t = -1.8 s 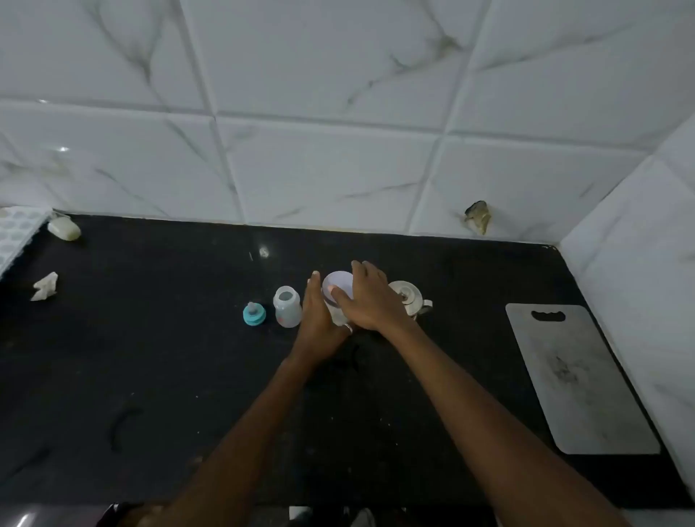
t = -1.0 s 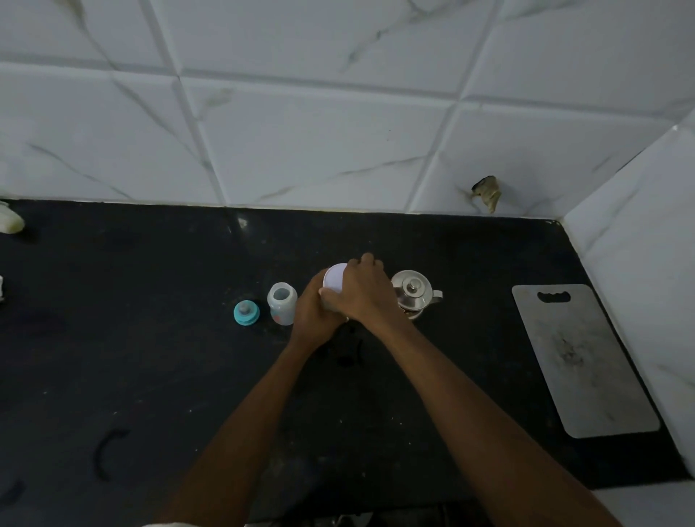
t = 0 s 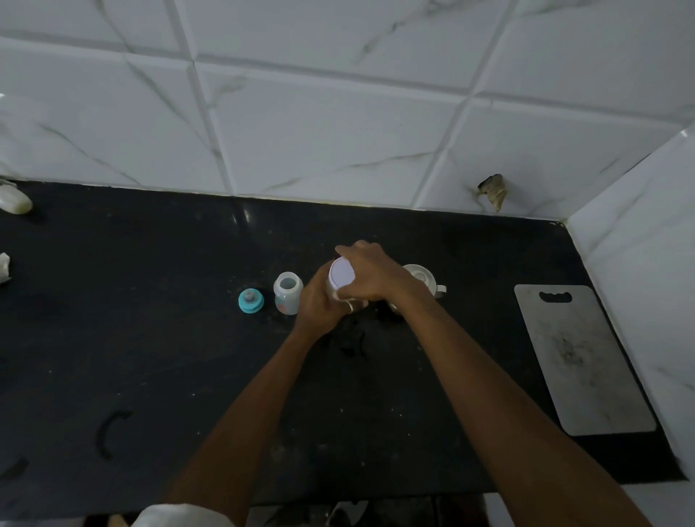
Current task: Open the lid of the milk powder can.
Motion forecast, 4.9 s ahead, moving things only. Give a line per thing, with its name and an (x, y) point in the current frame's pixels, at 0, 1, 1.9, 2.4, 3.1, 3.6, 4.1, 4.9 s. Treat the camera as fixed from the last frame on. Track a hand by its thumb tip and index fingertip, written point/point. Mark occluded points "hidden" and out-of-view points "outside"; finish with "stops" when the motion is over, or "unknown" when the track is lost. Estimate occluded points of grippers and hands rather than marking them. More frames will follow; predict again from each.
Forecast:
lavender round lid: (346, 273) (347, 273) (347, 273) (346, 275) (345, 273) (344, 270) (359, 270) (413, 356)
right hand: (339, 292)/(341, 248) (331, 277)/(355, 249) (338, 278)/(359, 255) (351, 293)/(337, 253) (343, 290)/(342, 253) (324, 278)/(354, 252) (346, 287)/(360, 247) (399, 370)/(422, 340)

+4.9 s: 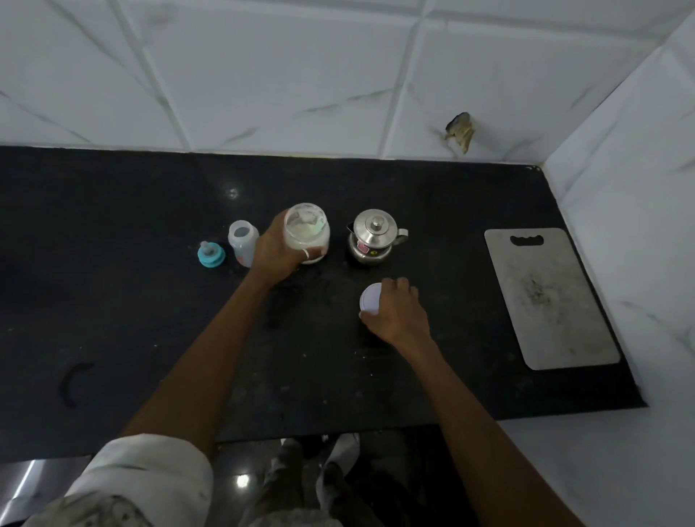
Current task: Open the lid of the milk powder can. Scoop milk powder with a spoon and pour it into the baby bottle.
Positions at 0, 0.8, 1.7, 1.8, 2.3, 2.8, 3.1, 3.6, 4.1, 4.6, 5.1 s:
clear milk powder jar: (307, 233) (307, 233) (304, 216) (304, 211) (292, 199) (290, 183) (293, 185) (293, 185) (294, 186) (290, 180) (298, 185)
light green measuring scoop: hidden hidden hidden hidden (297, 194) (294, 182) hidden hidden hidden (305, 169) (319, 168)
left hand: (326, 251)/(302, 214) (323, 251)/(298, 215) (320, 241)/(290, 187) (317, 239)/(289, 181) (305, 228)/(276, 170) (302, 215)/(268, 151) (296, 219)/(274, 151) (295, 219)/(277, 152) (298, 219)/(279, 154) (312, 207)/(277, 152) (326, 203)/(293, 166)
right hand: (360, 315)/(385, 285) (349, 292)/(384, 271) (322, 215)/(314, 202) (321, 209)/(317, 197) (320, 190)/(314, 182) (325, 199)/(317, 202) (306, 192)/(300, 186) (304, 190)/(292, 186) (300, 198)/(290, 190) (339, 168)/(330, 165) (352, 175)/(347, 168)

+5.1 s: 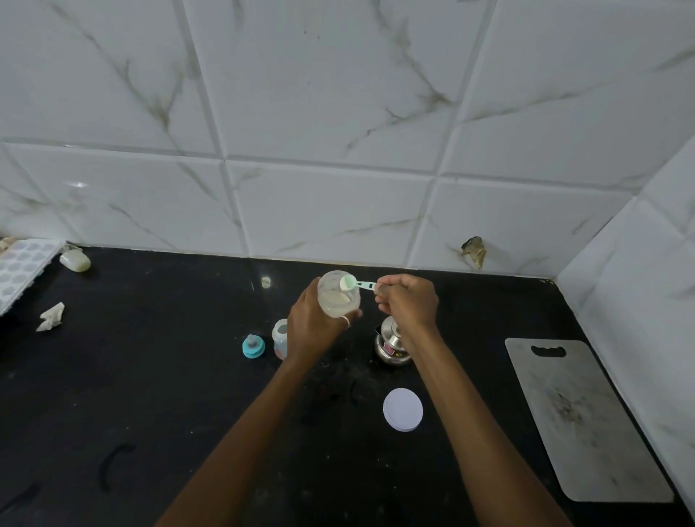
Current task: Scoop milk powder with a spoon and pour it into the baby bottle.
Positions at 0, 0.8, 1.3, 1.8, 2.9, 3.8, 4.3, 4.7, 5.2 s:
clear milk powder jar: (338, 294) (343, 330) (341, 336) stops
light green measuring scoop: (356, 284) (360, 307) (350, 293) (321, 298) (340, 159) (326, 130) (316, 127) (316, 122) (312, 142)
translucent baby bottle: (281, 338) (281, 338) (281, 338) (284, 336) (301, 205) (309, 189) stops
left hand: (360, 310)/(335, 279) (365, 346)/(339, 316) (350, 335)/(307, 294) (306, 348)/(274, 323) (323, 209)/(296, 164) (331, 190)/(301, 146) (332, 184)/(299, 142) (333, 185)/(299, 146) (331, 189)/(299, 148)
right hand: (383, 290)/(379, 285) (387, 315)/(381, 307) (378, 302)/(372, 294) (348, 306)/(342, 299) (383, 163)/(379, 160) (371, 117)/(363, 112) (359, 128)/(352, 118) (363, 149)/(352, 124) (360, 163)/(343, 141)

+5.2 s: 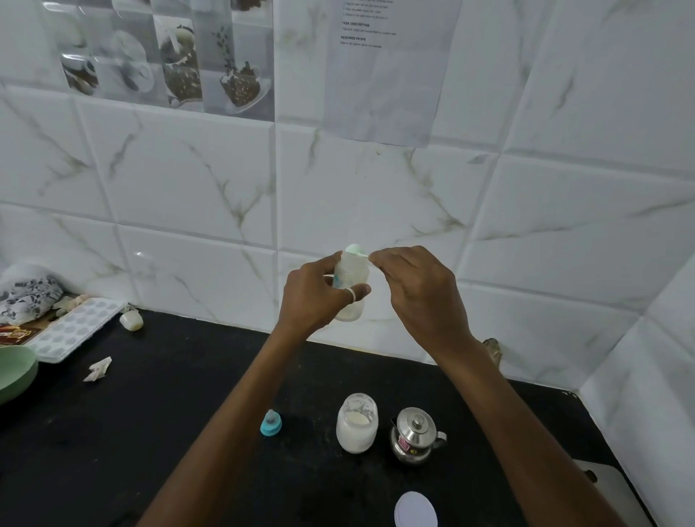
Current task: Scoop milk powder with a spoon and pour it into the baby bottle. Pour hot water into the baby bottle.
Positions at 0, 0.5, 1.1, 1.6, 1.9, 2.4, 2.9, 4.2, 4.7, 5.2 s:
light green measuring scoop: (358, 252) (354, 250) (389, 276) (370, 401) (357, 409) hidden hidden hidden hidden hidden
translucent baby bottle: (351, 285) (348, 288) (343, 310) (327, 365) (325, 373) (326, 375) (334, 378) (355, 403) (360, 408) (367, 410)
left hand: (367, 285)/(344, 252) (366, 287)/(342, 257) (359, 317)/(340, 284) (343, 375)/(329, 344) (341, 384)/(326, 355) (339, 387)/(325, 358) (347, 390)/(334, 360) (368, 418)/(355, 383) (371, 423)/(361, 387) (376, 427)/(365, 389)
right hand: (391, 269)/(380, 254) (388, 265)/(379, 251) (420, 287)/(419, 280) (392, 397)/(384, 394) (369, 400)/(361, 399) (358, 409)/(359, 404) (374, 396)/(370, 397) (445, 417)/(438, 441) (438, 415)/(434, 449) (437, 414)/(437, 451)

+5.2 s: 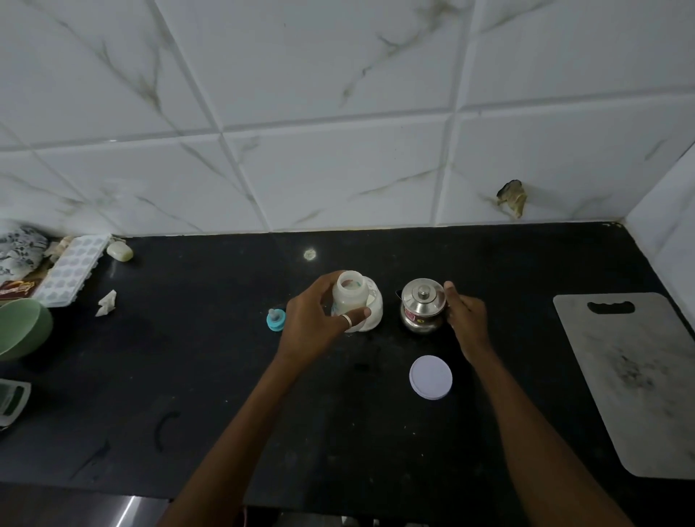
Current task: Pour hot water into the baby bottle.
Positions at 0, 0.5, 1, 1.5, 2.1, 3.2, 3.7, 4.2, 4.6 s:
translucent baby bottle: (350, 299) (338, 250) (307, 142) (309, 130) (297, 132) (299, 134) (295, 131) (291, 131) (288, 133)
small steel kettle: (422, 305) (422, 241) (390, 51) (375, 15) outside outside outside outside outside
left hand: (366, 313)/(349, 276) (357, 261)/(336, 222) (328, 137)/(294, 93) (330, 125)/(299, 75) (317, 124)/(284, 74) (317, 124)/(286, 77) (314, 124)/(282, 73) (311, 121)/(276, 71) (306, 126)/(273, 73)
right hand: (444, 282)/(448, 317) (461, 195)/(472, 221) outside/(491, 23) outside outside outside outside outside outside

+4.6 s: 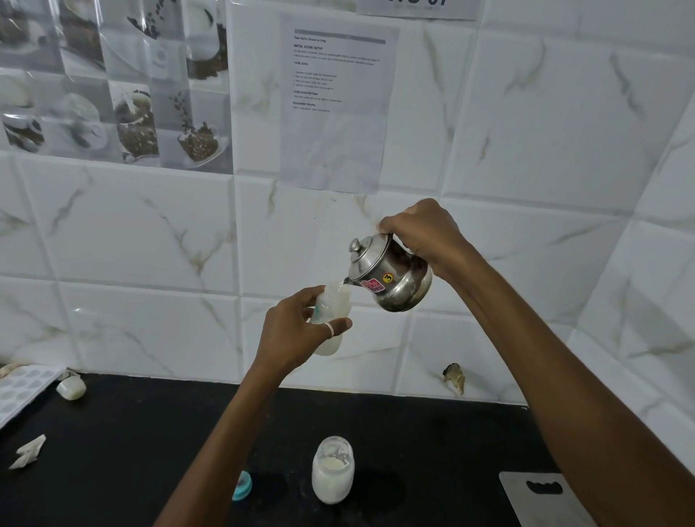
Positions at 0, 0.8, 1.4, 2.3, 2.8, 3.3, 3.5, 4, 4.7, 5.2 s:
translucent baby bottle: (331, 319) (330, 319) (329, 318) (333, 317) (333, 317) (332, 313) (333, 312) (336, 313) (354, 365) (358, 408)
small steel kettle: (391, 273) (390, 274) (388, 272) (391, 271) (391, 271) (389, 277) (388, 277) (394, 287) (408, 371) (401, 442)
left hand: (346, 318)/(327, 285) (347, 319)/(327, 286) (345, 318)/(328, 287) (348, 317)/(330, 285) (348, 315)/(328, 284) (348, 312)/(328, 282) (349, 311)/(327, 280) (353, 309)/(332, 279) (370, 374)/(352, 344) (371, 421)/(356, 392)
right hand: (383, 230)/(407, 231) (382, 231)/(408, 232) (381, 231)/(404, 230) (383, 229)/(407, 230) (384, 228)/(409, 227) (395, 233)/(405, 240) (403, 238)/(410, 246) (417, 257)/(427, 269) (427, 343)/(425, 357) (421, 428)/(423, 438)

